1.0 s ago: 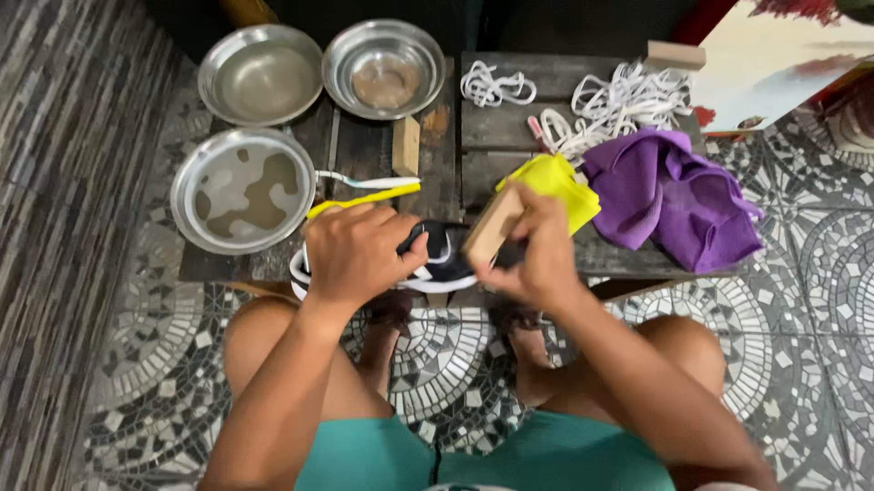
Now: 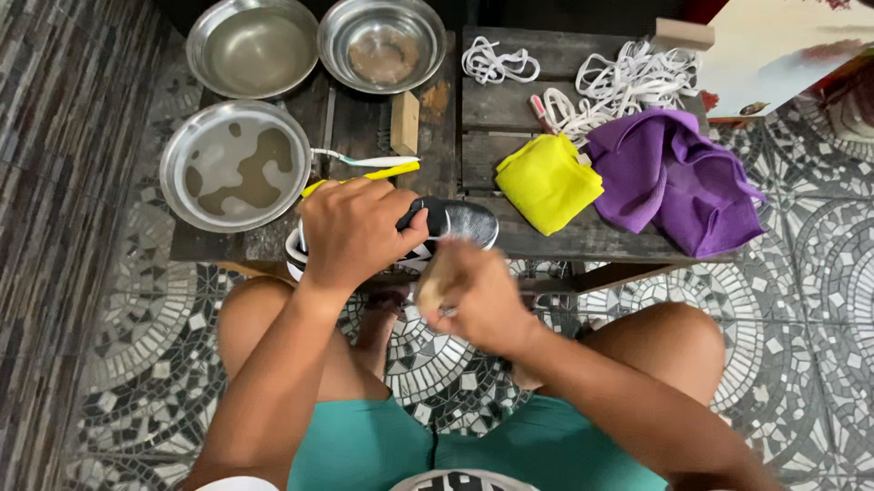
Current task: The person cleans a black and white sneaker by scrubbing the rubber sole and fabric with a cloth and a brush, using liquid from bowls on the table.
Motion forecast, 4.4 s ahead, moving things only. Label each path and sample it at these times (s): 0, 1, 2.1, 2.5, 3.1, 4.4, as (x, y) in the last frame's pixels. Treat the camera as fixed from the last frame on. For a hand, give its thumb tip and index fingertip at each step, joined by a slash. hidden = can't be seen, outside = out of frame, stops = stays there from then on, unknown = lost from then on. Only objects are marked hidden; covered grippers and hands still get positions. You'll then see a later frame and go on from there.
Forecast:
wooden scrub brush: (437, 282) (482, 252) (505, 208) (509, 196) (478, 220) (514, 202)
right hand: (430, 308)/(449, 289) (488, 232)/(521, 245) (489, 252)/(526, 207) (493, 229)/(536, 188) (467, 245)/(506, 196) (498, 232)/(537, 203)

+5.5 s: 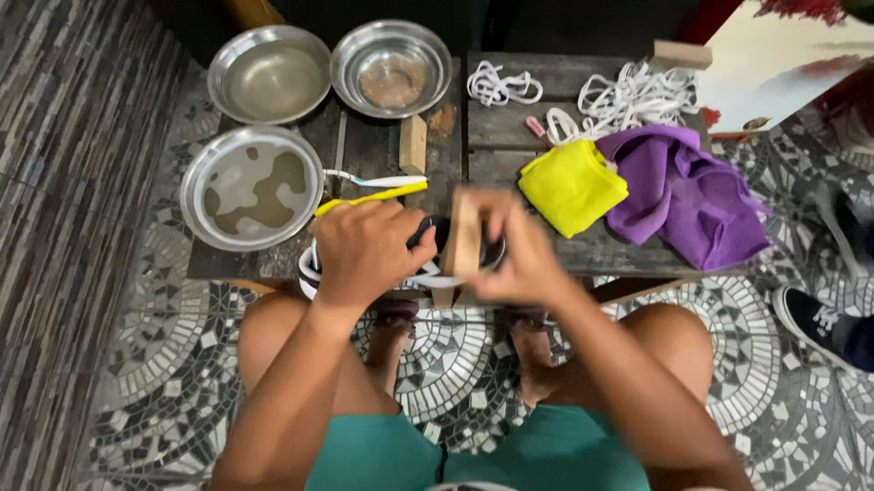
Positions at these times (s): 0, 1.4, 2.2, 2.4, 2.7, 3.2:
wooden scrub brush: (463, 235) (467, 214) (465, 208) (476, 222) (499, 202) (500, 237)
right hand: (458, 272)/(495, 232) (461, 256)/(497, 214) (458, 251)/(493, 202) (475, 254)/(511, 209) (492, 249)/(525, 201) (488, 274)/(520, 229)

